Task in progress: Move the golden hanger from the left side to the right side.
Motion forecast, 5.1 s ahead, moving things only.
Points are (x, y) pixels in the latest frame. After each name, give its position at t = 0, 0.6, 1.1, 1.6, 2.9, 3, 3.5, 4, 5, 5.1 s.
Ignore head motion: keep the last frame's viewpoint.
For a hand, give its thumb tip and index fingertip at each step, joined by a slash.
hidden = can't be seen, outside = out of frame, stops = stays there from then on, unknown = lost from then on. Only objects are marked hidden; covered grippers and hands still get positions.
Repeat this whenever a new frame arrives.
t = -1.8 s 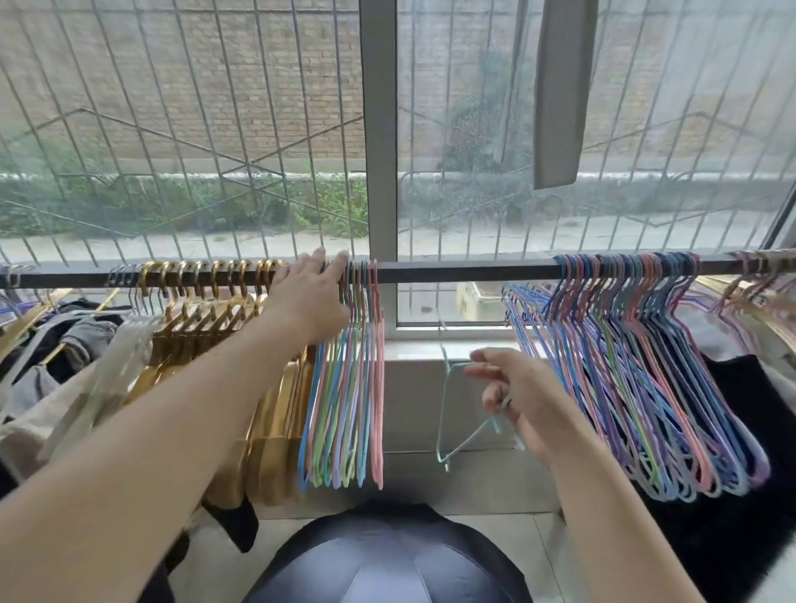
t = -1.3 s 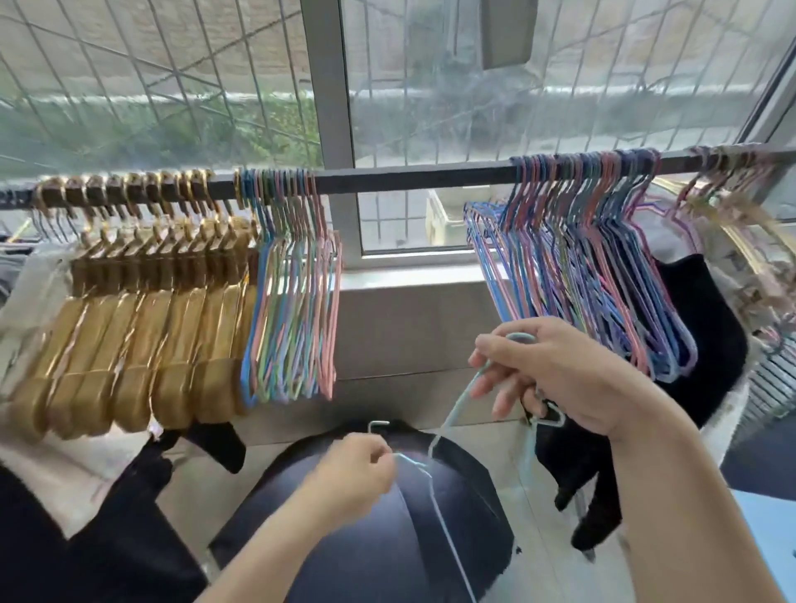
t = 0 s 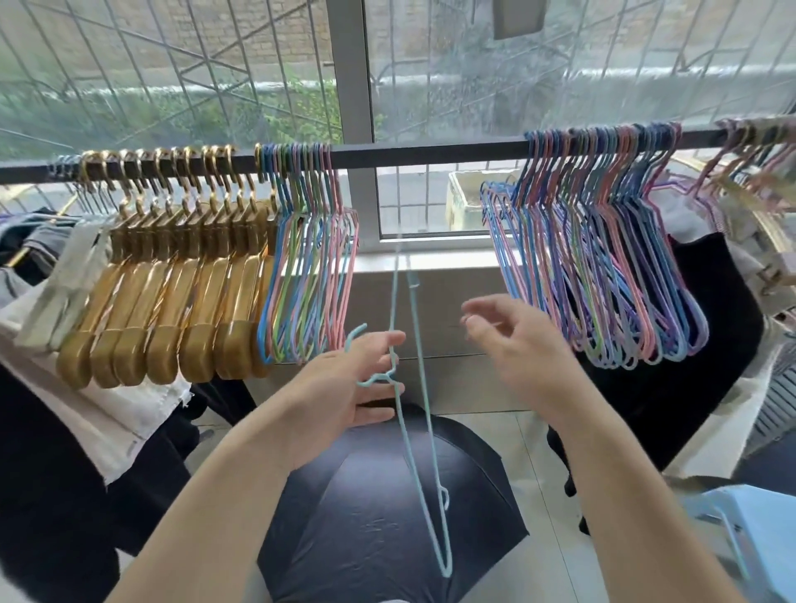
light blue wire hanger: (414, 404) (498, 355) (529, 268) (504, 274) stops
pink wire hanger: (350, 276) (350, 276) (350, 276) (350, 276) (340, 273) (340, 273) (383, 250) (392, 205) (476, 448) (465, 460)
left hand: (391, 334)/(406, 330) (386, 199)/(379, 176) (290, 203)/(265, 123) (269, 205)/(270, 123) (273, 205)/(271, 128) (273, 205)/(269, 127) (272, 207)/(270, 126) (279, 210)/(274, 127) (396, 478)/(386, 470) (381, 462)/(370, 449)
right hand: (470, 317)/(462, 303) (478, 269)/(474, 281) (506, 146)/(510, 186) (519, 204)/(512, 221) (320, 273)/(329, 276) (321, 273)/(329, 279) (394, 286)/(398, 245) (469, 147)/(444, 132) (477, 326)/(460, 345) (466, 327)/(451, 359)

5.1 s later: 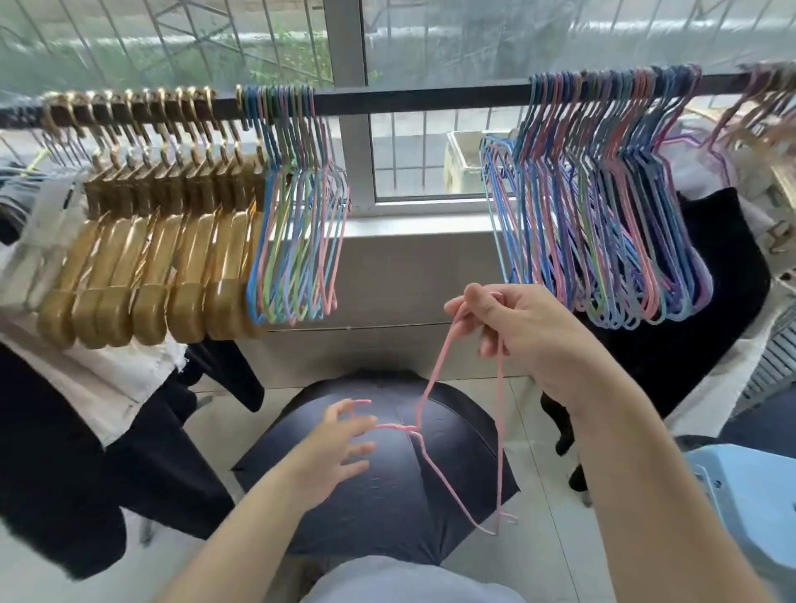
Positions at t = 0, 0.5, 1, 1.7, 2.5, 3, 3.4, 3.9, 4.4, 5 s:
pink wire hanger: (464, 416) (423, 412) (336, 429) (434, 380) (502, 225) (503, 236) (507, 229) (489, 206) stops
pink wire hanger: (340, 236) (340, 236) (340, 236) (340, 236) (340, 236) (340, 236) (340, 236) (330, 230) (345, 229) (363, 197)
left hand: (378, 423)/(366, 410) (287, 395)/(326, 384) (334, 381)/(354, 386) (435, 295)/(430, 247) (253, 136)/(255, 71) (247, 122)/(255, 76) (253, 119)/(260, 68) (251, 113)/(259, 70) (242, 118)/(255, 76) (244, 116)/(254, 69)
right hand: (467, 282)/(450, 316) (512, 247)/(500, 285) (442, 351)/(441, 340) (424, 355)/(413, 346) (494, 156)/(493, 160) (517, 171)/(510, 175) (523, 147)/(525, 163) (315, 188)/(329, 217) (334, 222)/(338, 197) (403, 194)/(376, 190)

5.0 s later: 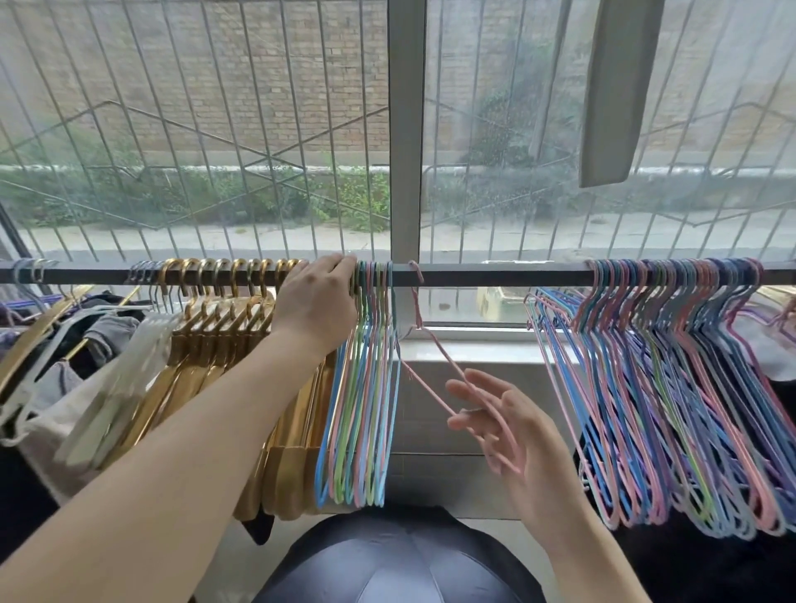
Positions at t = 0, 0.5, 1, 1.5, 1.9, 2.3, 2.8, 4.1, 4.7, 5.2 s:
pink wire hanger: (450, 385) (494, 360) (517, 441) (549, 588) outside (513, 593) (483, 511) (567, 457) (559, 404) (570, 412)
left hand: (335, 289)/(348, 250) (335, 293)/(347, 252) (335, 296)/(349, 253) (433, 361)/(475, 351) outside outside (436, 568)/(454, 571) (474, 349)/(483, 326) (354, 305)/(362, 252) (355, 298)/(362, 250)
right hand: (499, 396)/(463, 378) (557, 331)/(520, 318) (522, 397)/(513, 387) (565, 472)/(546, 474) (583, 500)/(569, 516) (613, 455)/(592, 465) (615, 457)/(617, 429) (567, 368)/(558, 373) (575, 336)/(573, 341) (603, 344)/(591, 352)

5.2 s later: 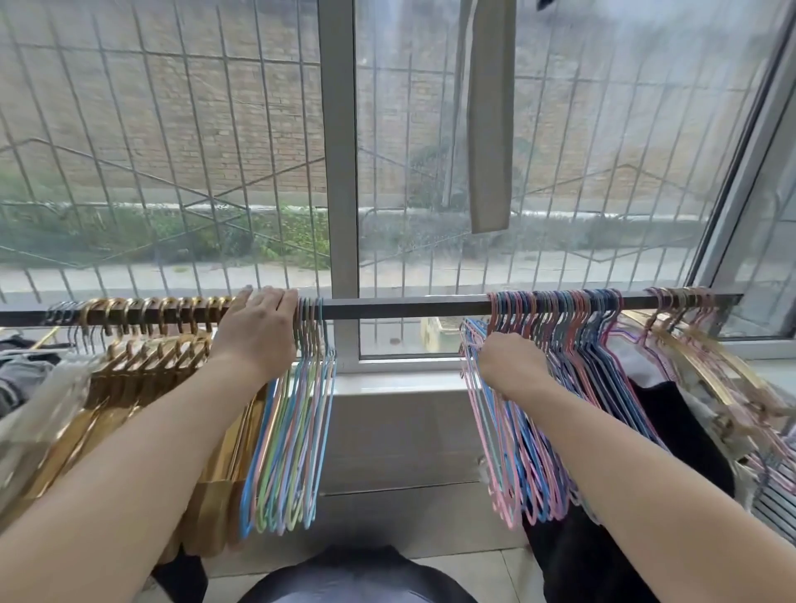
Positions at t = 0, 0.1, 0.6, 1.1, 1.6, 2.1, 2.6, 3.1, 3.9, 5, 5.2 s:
pink wire hanger: (494, 429) (490, 429) (451, 417) stops
sky blue wire hanger: (325, 429) (325, 429) (325, 429) (316, 424) (340, 430) (364, 427) outside outside outside (449, 451) (460, 423)
left hand: (284, 330)/(291, 286) (283, 329)/(293, 284) (286, 330)/(299, 285) (285, 332)/(284, 286) (289, 335)/(309, 286) (292, 328)/(303, 288) (363, 506)/(390, 495) outside outside (293, 295)/(294, 281) (289, 293)/(295, 288)
right hand: (502, 362)/(493, 369) (502, 358)/(495, 367) (403, 363)/(411, 384) (311, 396)/(318, 405) (351, 402)/(350, 369) (376, 410)/(380, 403) outside outside outside (472, 393)/(471, 364) (474, 367)/(474, 347)

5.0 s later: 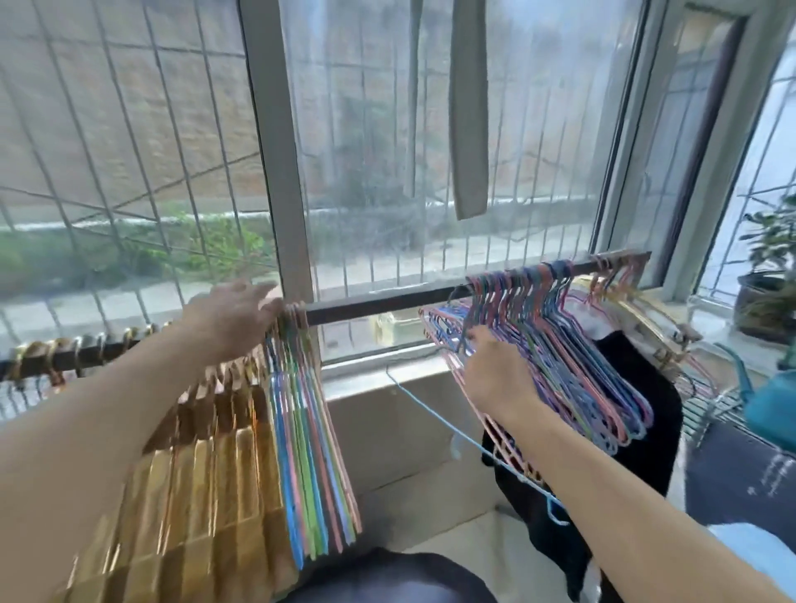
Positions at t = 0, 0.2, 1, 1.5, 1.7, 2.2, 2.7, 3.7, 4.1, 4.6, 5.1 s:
sky blue wire hanger: (479, 416) (483, 390) (487, 392) (457, 383) (457, 383) (457, 383) (457, 383) hidden hidden hidden hidden
pale pink wire hanger: (338, 448) (338, 448) (338, 448) (338, 448) (338, 448) (326, 427) (345, 415) (435, 465) (549, 596) outside (525, 583)
left hand: (289, 294)/(278, 281) (291, 291)/(281, 288) (288, 292)/(269, 297) (288, 293)/(269, 301) (288, 294)/(267, 300) (297, 309)/(265, 304) (301, 318)/(264, 305) (286, 292)/(260, 298) (429, 361)/(433, 347) (432, 599)/(432, 549) (405, 554)/outside
right hand: (484, 360)/(473, 335) (479, 337)/(474, 319) (484, 330)/(477, 332) (423, 324)/(429, 331) (360, 354)/(363, 367) (313, 384)/(318, 395) (341, 398)/(341, 370) (463, 376)/(418, 399) (491, 407)/(470, 398) (535, 407)/(520, 407) (576, 380)/(553, 377)

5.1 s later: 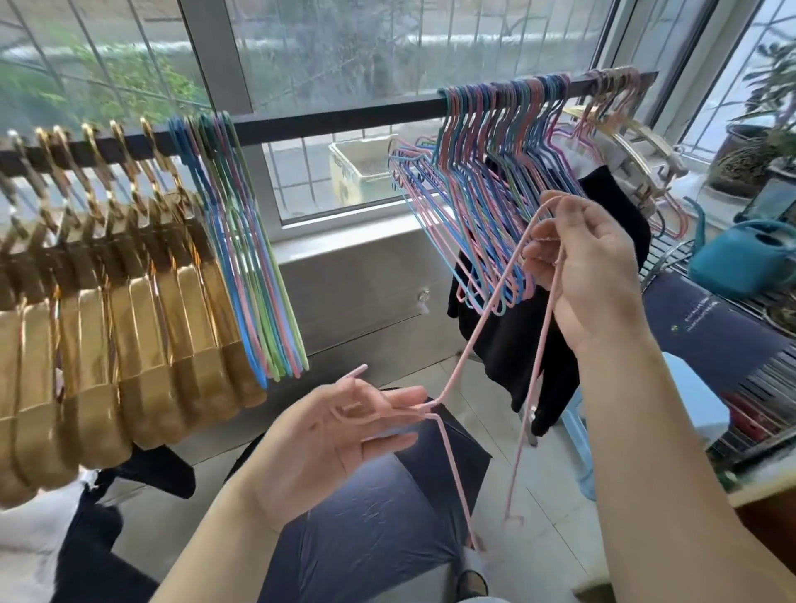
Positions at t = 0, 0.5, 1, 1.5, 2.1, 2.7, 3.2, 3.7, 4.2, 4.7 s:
pale pink wire hanger: (491, 385) (402, 380) (438, 278) (446, 235) (446, 244) (435, 226) stops
light green wire hanger: (286, 286) (286, 286) (286, 286) (286, 286) (286, 286) (272, 266) (323, 217) (359, 213) (419, 430) (392, 519)
left hand: (373, 374)/(394, 412) (391, 310)/(398, 331) (290, 122)/(296, 121) (195, 92)/(169, 125) (206, 102)/(177, 126) (203, 109)/(170, 123) (199, 108)/(166, 130) (201, 113)/(165, 108) (423, 407)/(436, 401) (348, 429)/(377, 433)
right hand: (562, 201)/(536, 202) (415, 308)/(415, 274) (412, 206)/(410, 223) (440, 161)/(431, 170) (394, 168)/(402, 186) (264, 236)/(273, 241) (316, 191)/(315, 193) (352, 186)/(348, 181) (425, 425)/(418, 430) (440, 470)/(437, 488)

